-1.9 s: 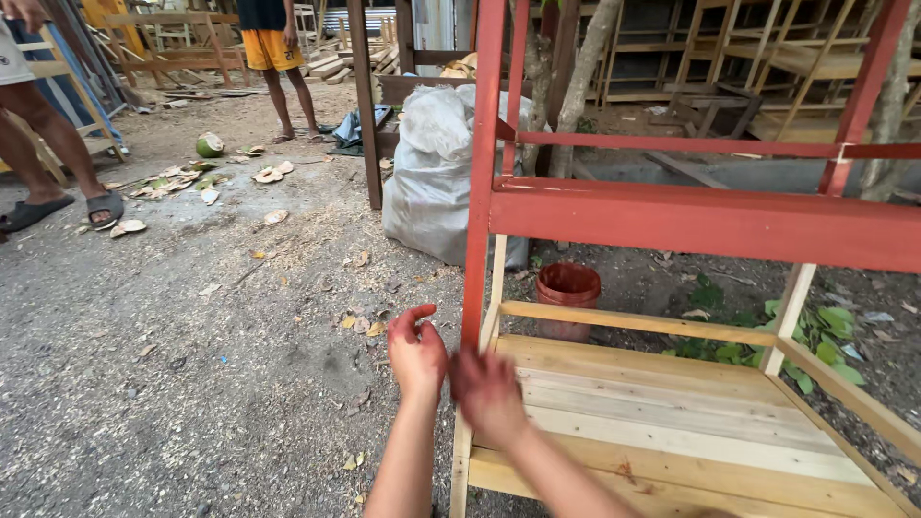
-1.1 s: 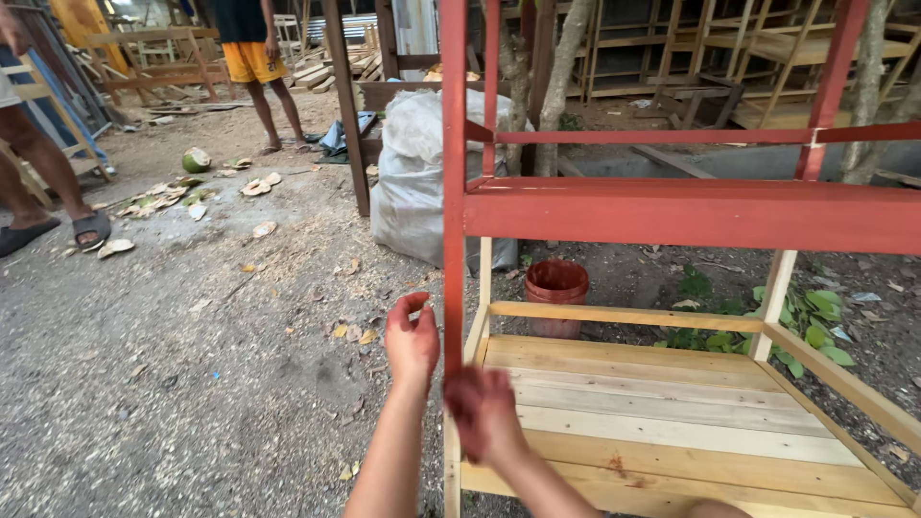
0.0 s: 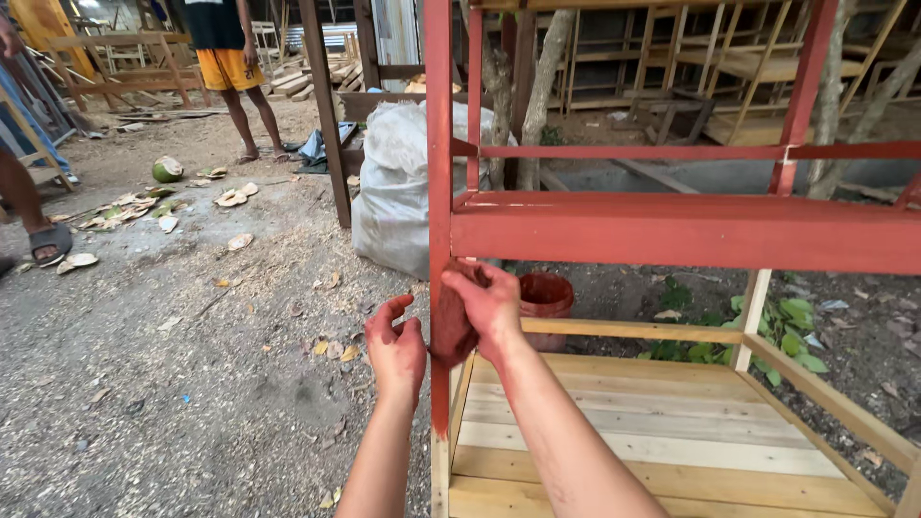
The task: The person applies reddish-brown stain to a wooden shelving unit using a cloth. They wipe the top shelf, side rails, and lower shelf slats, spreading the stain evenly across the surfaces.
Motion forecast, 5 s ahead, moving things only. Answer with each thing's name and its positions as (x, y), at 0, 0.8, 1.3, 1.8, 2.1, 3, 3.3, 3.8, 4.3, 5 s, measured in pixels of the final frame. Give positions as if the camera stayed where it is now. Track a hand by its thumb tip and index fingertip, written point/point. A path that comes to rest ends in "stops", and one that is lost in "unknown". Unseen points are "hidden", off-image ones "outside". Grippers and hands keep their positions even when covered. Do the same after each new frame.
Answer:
red stain-soaked cloth: (452, 322) (453, 312) (448, 330) (448, 387) (448, 418) (452, 452) (448, 485) outside (476, 506) (450, 448)
left hand: (415, 306)/(409, 279) (419, 297)/(416, 275) (414, 316)/(410, 296) (403, 350)/(401, 331) (410, 345)/(409, 328) (410, 399)/(405, 379) (406, 401)/(391, 380) (422, 419)/(405, 386) (404, 447)/(386, 413) (409, 462)/(400, 430)
right hand: (443, 262)/(449, 254) (454, 256)/(452, 252) (452, 263)/(454, 262) (448, 323)/(450, 325) (445, 356)/(448, 352) (449, 395)/(448, 400) (446, 410)/(444, 413) (433, 487)/(444, 478) (437, 492)/(449, 461) (446, 395)/(452, 386)

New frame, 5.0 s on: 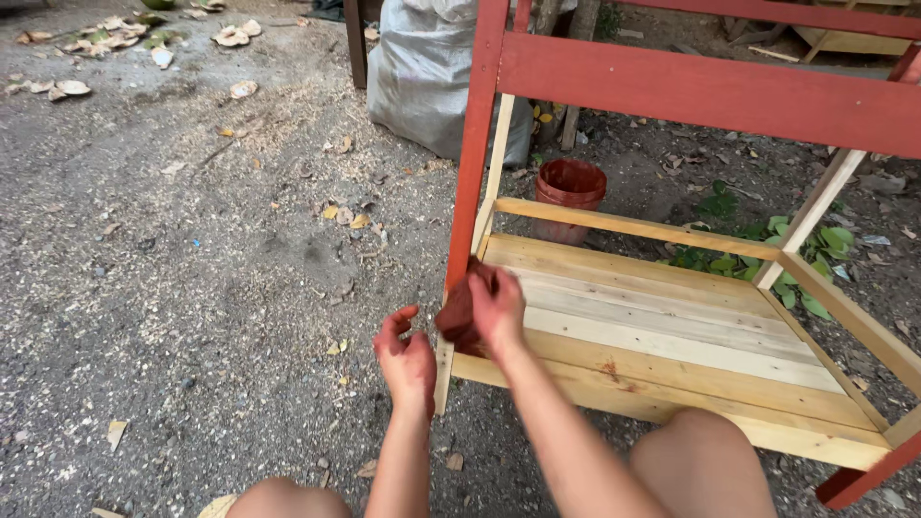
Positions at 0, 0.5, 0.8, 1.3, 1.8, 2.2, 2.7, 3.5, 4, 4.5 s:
red stain-soaked cloth: (460, 314) (487, 396) (467, 263) (472, 345) (465, 176) (461, 337) (482, 67) (450, 359) (453, 358) (449, 458)
left hand: (418, 321)/(412, 290) (418, 322)/(412, 293) (403, 293)/(402, 274) (403, 308)/(402, 289) (392, 264)/(392, 245) (395, 278)/(394, 258) (411, 129)/(410, 107) (379, 309)/(378, 289) (416, 369)/(412, 355) (414, 398)/(413, 384)
right hand: (464, 262)/(469, 254) (448, 364)/(450, 349) (459, 286)/(459, 253) (437, 353)/(426, 331) (458, 203)/(445, 169) (429, 353)/(416, 330) (476, 113)/(466, 80) (395, 395)/(384, 379) (436, 363)/(441, 351) (435, 435)/(438, 421)

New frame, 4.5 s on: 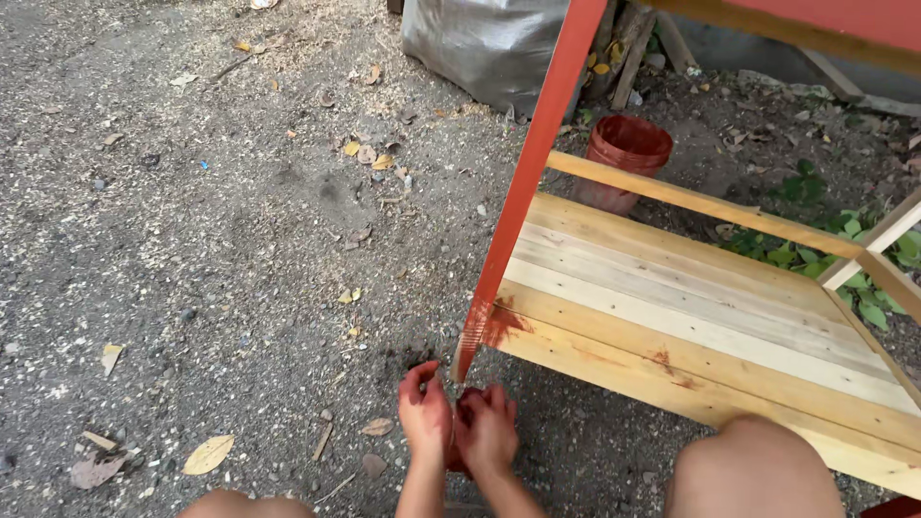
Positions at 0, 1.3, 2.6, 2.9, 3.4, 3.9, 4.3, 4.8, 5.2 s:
red stain-soaked cloth: (463, 429) (468, 350) (468, 334) (480, 332) (449, 377) (444, 387) (462, 361) (451, 368) (440, 389)
left hand: (433, 362)/(432, 346) (482, 343)/(453, 308) (478, 337)/(472, 321) (488, 341)/(484, 317) (463, 355)/(449, 349) (458, 364)/(448, 357) (470, 346)/(459, 335) (458, 358)/(444, 350) (453, 373)/(439, 370)
right hand: (450, 402)/(455, 389) (522, 319)/(518, 308) (513, 329)/(517, 307) (514, 329)/(517, 306) (519, 329)/(519, 307) (507, 328)/(508, 302) (521, 331)/(516, 297) stops

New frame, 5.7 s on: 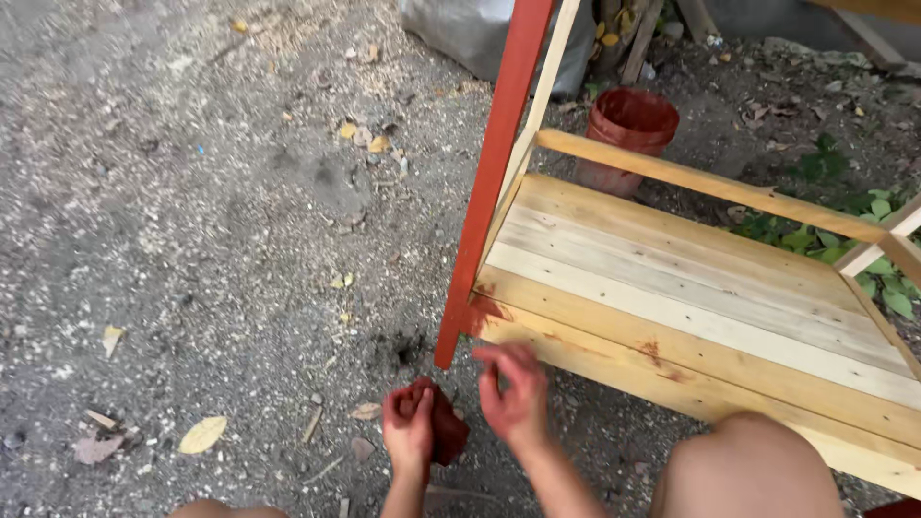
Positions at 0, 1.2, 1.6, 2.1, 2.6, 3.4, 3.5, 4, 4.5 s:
red stain-soaked cloth: (439, 422) (457, 372) (460, 361) (465, 377) (459, 401) (455, 377) (448, 387) (443, 379) (455, 370)
left hand: (429, 375)/(411, 375) (423, 363)/(418, 350) (433, 357)/(427, 345) (439, 368)/(445, 361) (436, 351)/(447, 363) (410, 373)/(410, 375) (406, 368)/(406, 369) (392, 378)/(389, 374) (412, 359)/(407, 348)
right hand: (486, 364)/(476, 348) (468, 338)/(458, 329) (473, 317)/(473, 319) (462, 362)/(469, 340) (469, 369)/(470, 353) (447, 345)/(469, 316) (444, 351)/(466, 321) (454, 353)/(475, 329) (442, 349)/(463, 326)

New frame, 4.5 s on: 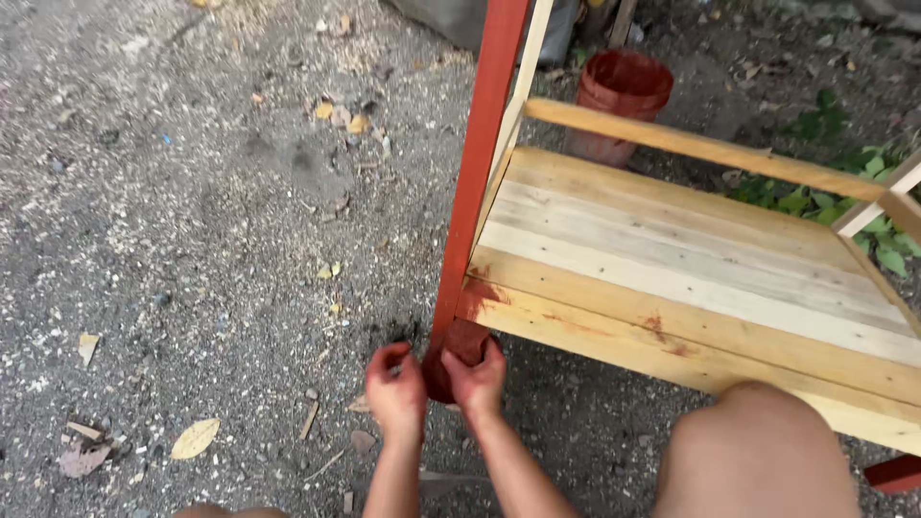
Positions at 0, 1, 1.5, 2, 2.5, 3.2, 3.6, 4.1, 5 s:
red stain-soaked cloth: (453, 357) (594, 318) (512, 311) (690, 268) (664, 307) (698, 292) hidden hidden (638, 331)
left hand: (408, 348)/(402, 337) (511, 287)/(518, 257) (482, 280)/(496, 256) (583, 272)/(578, 246) (550, 288)/(547, 248) (565, 309)/(574, 261) (689, 259)/(654, 238) (652, 284)/(644, 273) (581, 286)/(570, 263)
right hand: (439, 337)/(459, 311) (588, 335)/(587, 313) (514, 311)/(513, 290) (661, 277)/(693, 243) (669, 303)/(682, 287) (733, 244)/(740, 255) (664, 238)/(664, 248) (682, 258)/(673, 268) (608, 332)/(641, 314)

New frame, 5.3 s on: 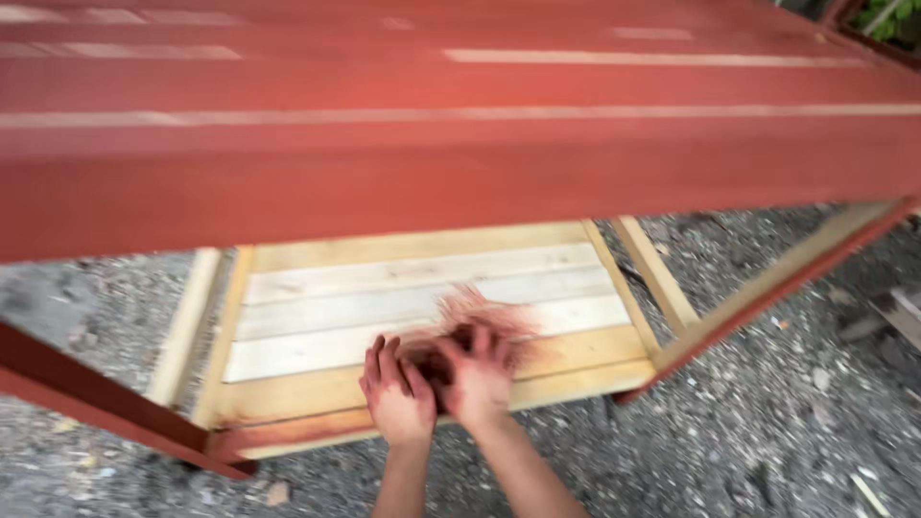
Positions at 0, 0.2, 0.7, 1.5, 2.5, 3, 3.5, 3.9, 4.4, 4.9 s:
red stain-soaked cloth: (446, 360) (487, 358) (460, 367) (617, 341) (587, 351) (454, 363) (432, 372) (552, 360) (420, 366) (612, 354)
left hand: (408, 351)/(395, 326) (447, 352)/(435, 323) (431, 364)/(425, 337) (498, 377)/(488, 347) (439, 380)/(442, 338) (344, 357)/(322, 329) (349, 363)/(336, 333) (369, 386)/(351, 349) (364, 374)/(347, 339) (430, 369)/(418, 337)
right hand: (438, 377)/(440, 338) (481, 365)/(491, 336) (472, 376)/(475, 347) (591, 336)/(597, 321) (567, 340)/(574, 326) (440, 367)/(426, 345) (442, 380)/(443, 339) (551, 393)/(522, 379) (419, 399)/(410, 384) (575, 370)/(571, 364)

